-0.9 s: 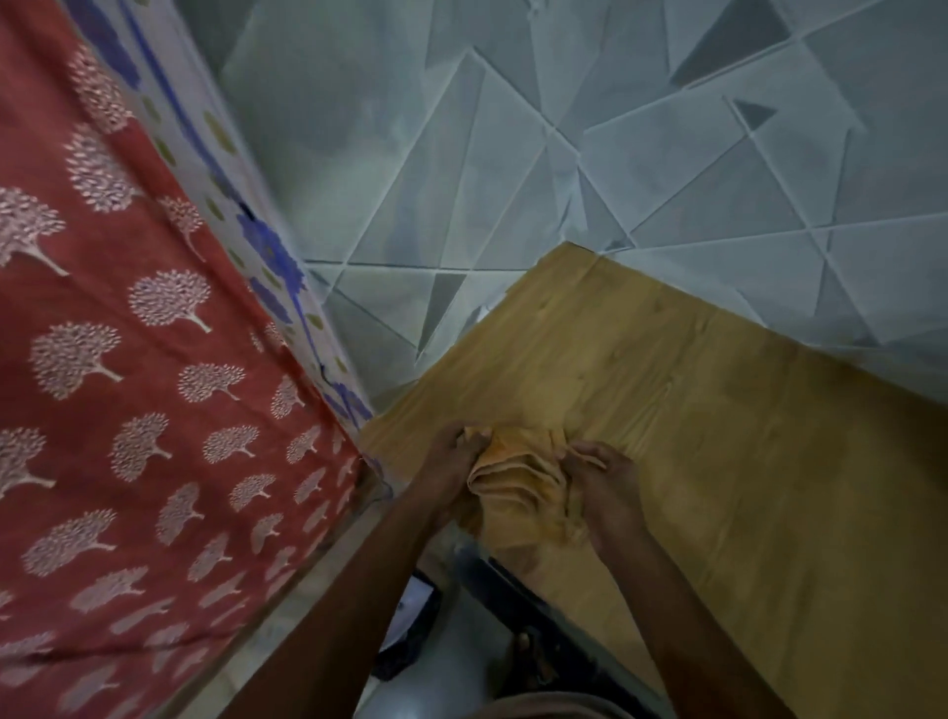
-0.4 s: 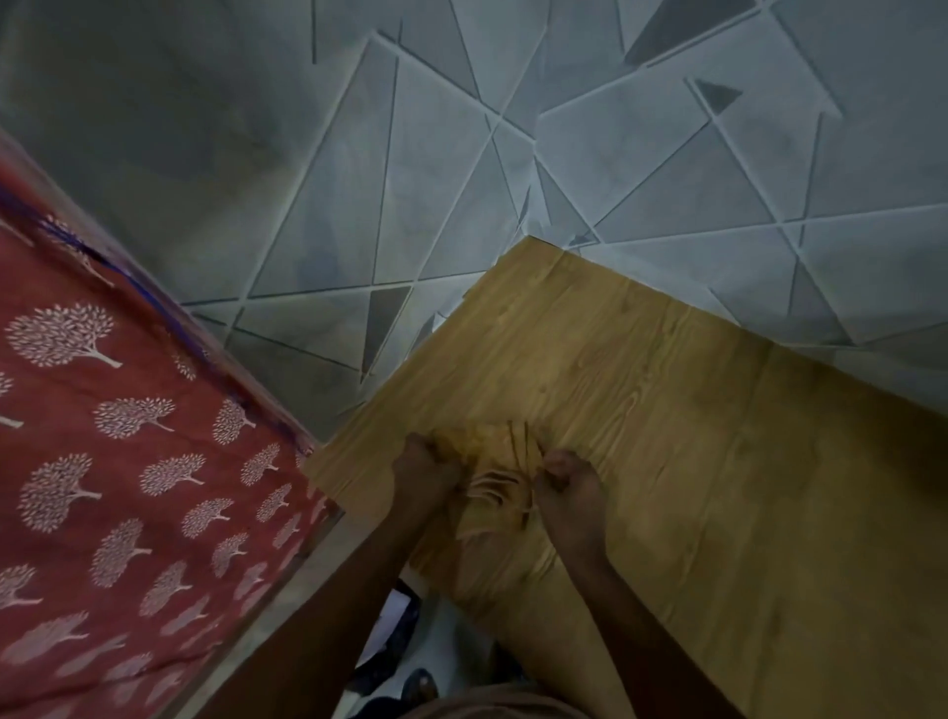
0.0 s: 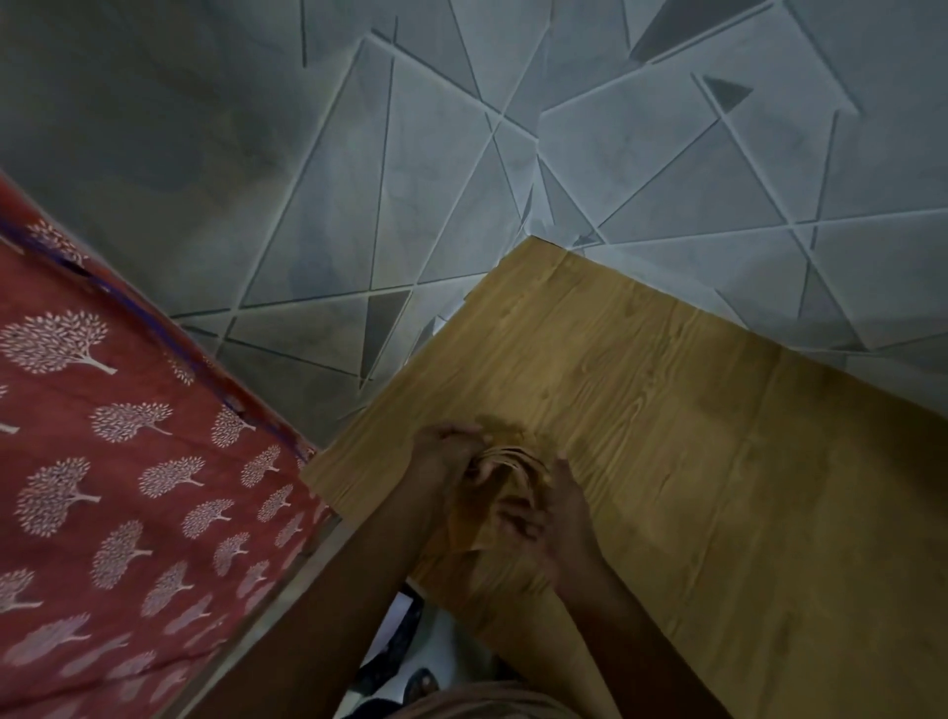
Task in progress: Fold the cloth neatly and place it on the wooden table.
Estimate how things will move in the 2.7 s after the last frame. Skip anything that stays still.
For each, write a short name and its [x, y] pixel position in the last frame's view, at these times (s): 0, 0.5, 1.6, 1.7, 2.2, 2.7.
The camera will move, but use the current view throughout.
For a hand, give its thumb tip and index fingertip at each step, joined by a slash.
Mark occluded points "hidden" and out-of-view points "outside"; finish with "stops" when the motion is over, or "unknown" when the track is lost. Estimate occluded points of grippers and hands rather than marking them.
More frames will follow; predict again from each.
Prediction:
yellow-orange cloth: [496, 483] [503, 523] [496, 478] [497, 484] [500, 486] [494, 479]
left hand: [489, 444]/[481, 435] [494, 524]/[466, 492] [462, 450]/[452, 454] [458, 463]/[446, 468] [459, 480]/[460, 460] [472, 484]/[474, 445]
right hand: [552, 453]/[513, 486] [527, 510]/[546, 481] [520, 474]/[530, 481] [525, 488]/[533, 487] [519, 497]/[549, 481] [504, 505]/[523, 466]

